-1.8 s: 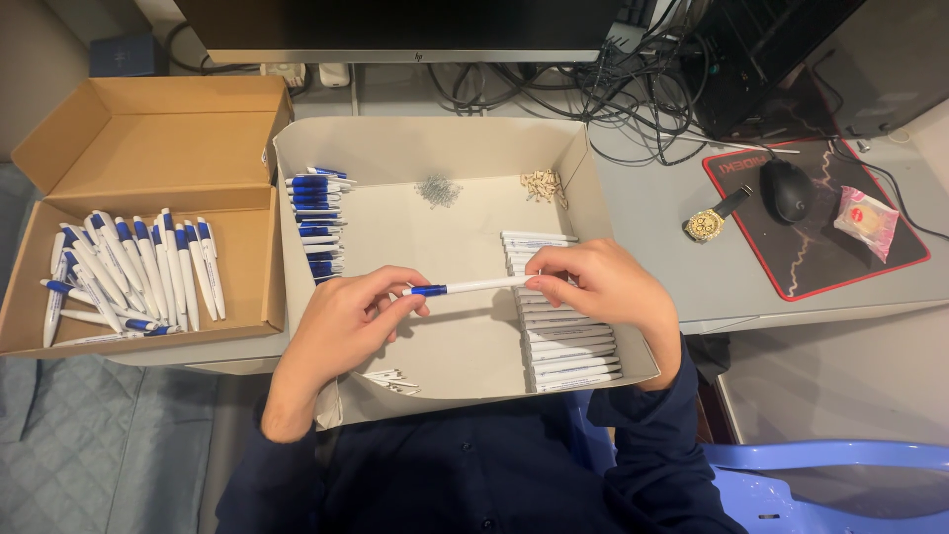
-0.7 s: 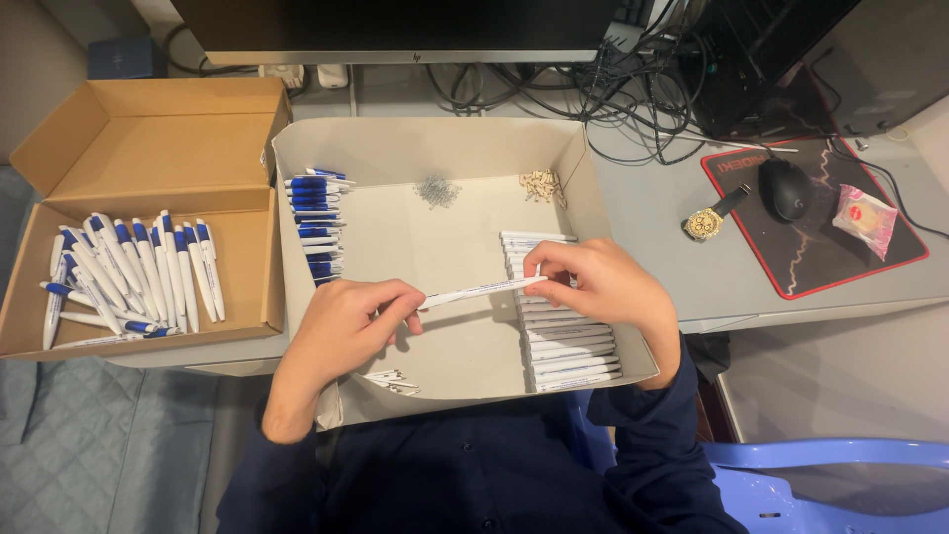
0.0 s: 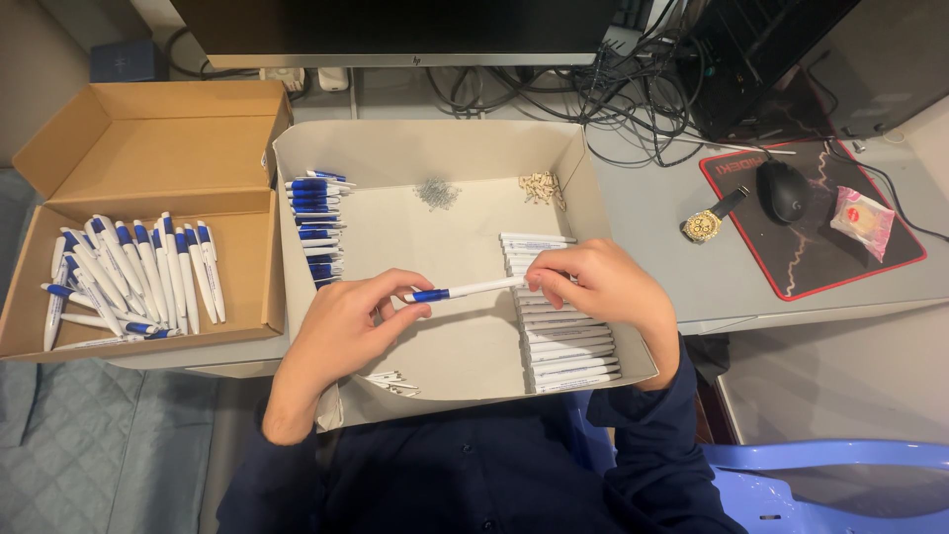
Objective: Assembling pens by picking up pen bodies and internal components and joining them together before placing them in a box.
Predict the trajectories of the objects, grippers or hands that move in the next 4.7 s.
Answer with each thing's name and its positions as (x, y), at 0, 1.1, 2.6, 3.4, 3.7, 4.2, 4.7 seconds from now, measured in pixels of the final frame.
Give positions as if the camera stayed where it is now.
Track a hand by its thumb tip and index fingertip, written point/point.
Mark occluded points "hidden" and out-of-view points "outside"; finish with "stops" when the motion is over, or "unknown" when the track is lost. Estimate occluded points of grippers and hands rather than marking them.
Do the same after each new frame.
blue pen top with clip: (427, 295) (430, 298) (431, 202) (544, 125) (496, 143) (354, 165) (341, 265)
left hand: (416, 310)/(425, 291) (413, 304)/(428, 302) (415, 221)/(420, 204) (529, 117)/(533, 117) (490, 141)/(473, 130) (335, 166)/(331, 160) (319, 261)/(319, 257)

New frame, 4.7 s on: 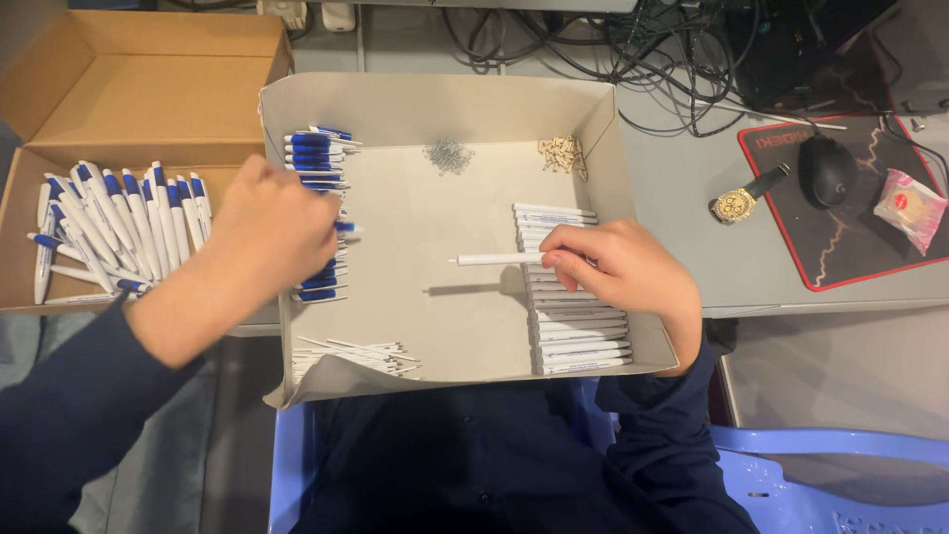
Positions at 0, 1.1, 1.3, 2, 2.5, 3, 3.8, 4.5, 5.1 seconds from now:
white pen barrel: (504, 258) (503, 259) (504, 260) (502, 259) (504, 262) (518, 268) (524, 259) stops
thin white ink refill: hidden hidden hidden hidden hidden hidden (469, 255) (455, 259) (433, 254)
left hand: (321, 222)/(320, 217) (290, 266)/(307, 273) (290, 267)/(307, 272) (403, 279)/(402, 247) (449, 272)/(443, 275) (458, 277)/(443, 289) (432, 255)/(439, 267) (402, 260)/(406, 263) (378, 256)/(387, 260)
right hand: (554, 251)/(551, 269) (553, 254)/(548, 268) (553, 254)/(546, 267) (553, 253)/(547, 267) (553, 254)/(547, 266) (542, 274)/(534, 262) (547, 261)/(539, 272) stops

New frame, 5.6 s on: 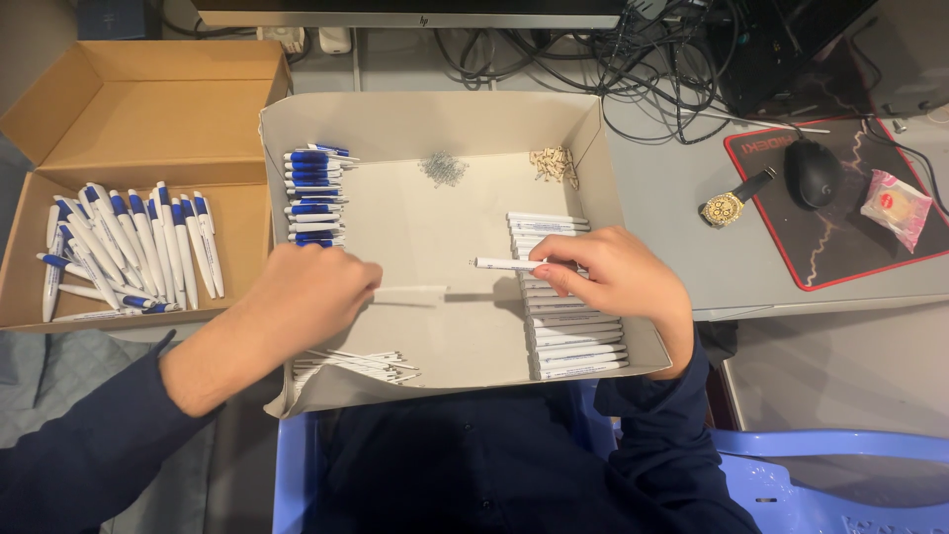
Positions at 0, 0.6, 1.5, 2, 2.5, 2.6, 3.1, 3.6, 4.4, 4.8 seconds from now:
thin white ink refill: (406, 288) (374, 339) hidden hidden hidden hidden hidden hidden hidden hidden
left hand: (363, 290)/(361, 293) (330, 310)/(330, 322) (326, 326)/(331, 337) (334, 309)/(345, 313) (331, 293)/(334, 310) (334, 297)/(338, 308) (381, 352)/(391, 348) (378, 356)/(378, 354) (458, 283)/(453, 294) (437, 275)/(433, 286)

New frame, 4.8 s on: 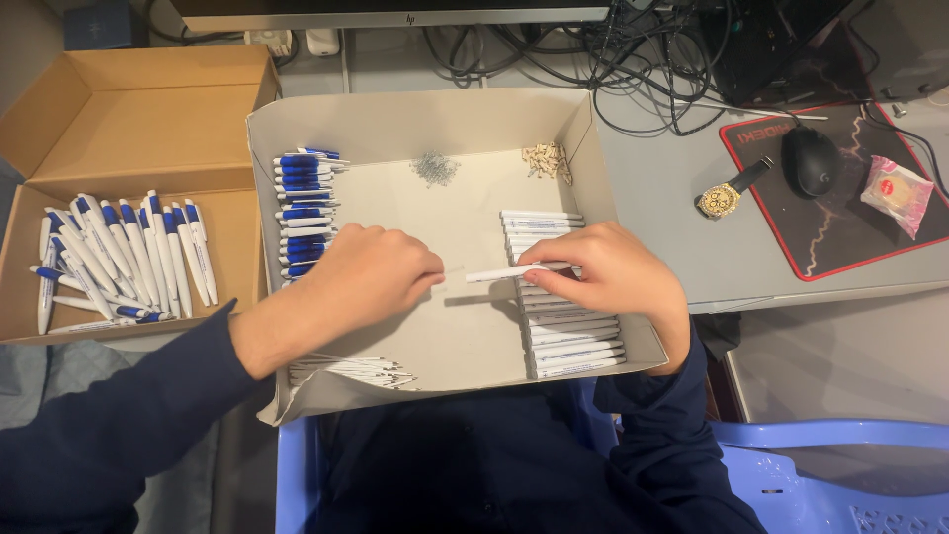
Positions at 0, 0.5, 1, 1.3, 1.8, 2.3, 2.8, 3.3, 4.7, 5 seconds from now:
white pen barrel: (512, 271) (512, 269) (513, 267) (513, 269) (520, 264) (531, 258) (538, 295) (551, 306) (564, 311) (564, 311)
white and blue click pen: (200, 251) (200, 251) (200, 251) (200, 251) (200, 251) (200, 251) (200, 251) (205, 239) hidden (216, 265)
left hand: (428, 276)/(425, 287) (399, 189)/(392, 192) (414, 156)/(404, 155) (410, 160)/(401, 162) (371, 175)/(370, 164) (203, 221)/(192, 212) (221, 271)/(202, 264) (229, 265)/(206, 289) (274, 250)/(282, 232) (293, 249)/(315, 227)
right hand: (533, 269)/(523, 274) (534, 269)/(522, 273) (535, 271)/(524, 268) (535, 268)/(525, 269) (535, 263)/(537, 266) (551, 260)/(539, 252) (557, 289)/(557, 291) (584, 293)/(573, 303) unknown

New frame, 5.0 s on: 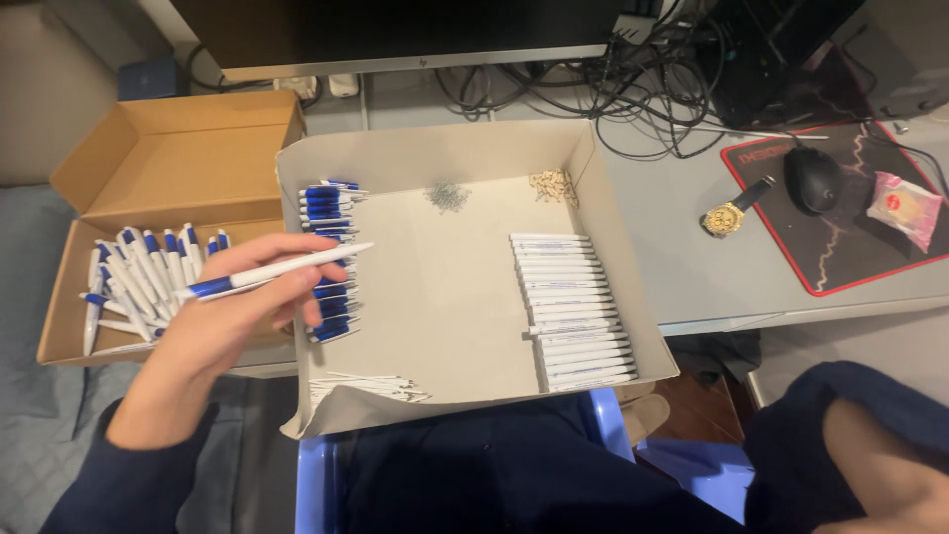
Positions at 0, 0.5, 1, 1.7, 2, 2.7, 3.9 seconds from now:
white and blue click pen: (276, 270) (309, 271) (359, 289) (424, 307) (436, 309) (446, 320) (447, 315)
left hand: (315, 272)/(335, 251) (297, 261)/(372, 255) (369, 297)/(395, 267) (416, 309)/(435, 300) (427, 313)/(447, 301) (404, 341)/(417, 325) (410, 322)/(423, 308)

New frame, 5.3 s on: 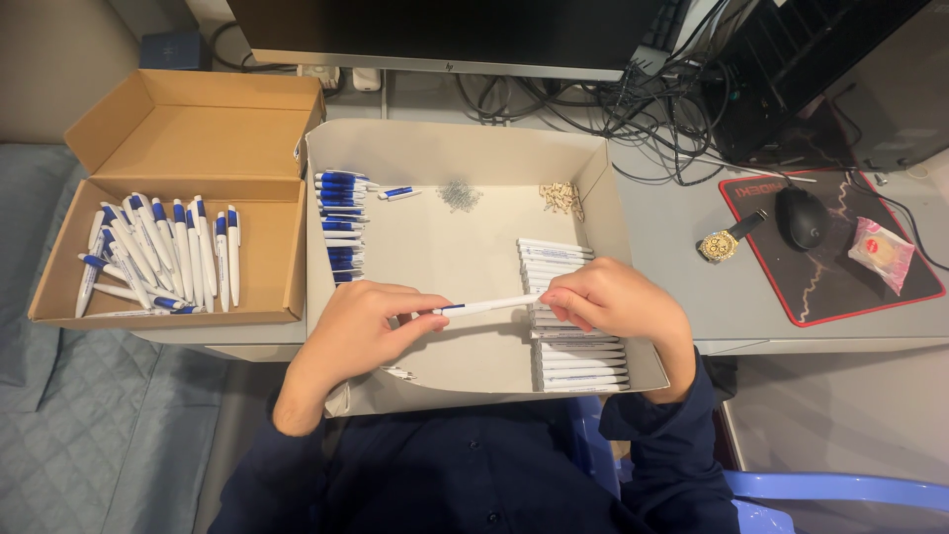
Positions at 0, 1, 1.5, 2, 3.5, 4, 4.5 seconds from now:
left hand: (434, 318)/(454, 304) (434, 311)/(453, 296) (435, 311)/(451, 296) (432, 310)/(447, 295) (431, 313)/(447, 302) (433, 312)/(447, 308) (434, 308)/(441, 334)
right hand: (546, 292)/(565, 320) (548, 293)/(560, 310) (552, 285)/(554, 304) (550, 284)/(552, 305) (548, 294)/(547, 295) stops

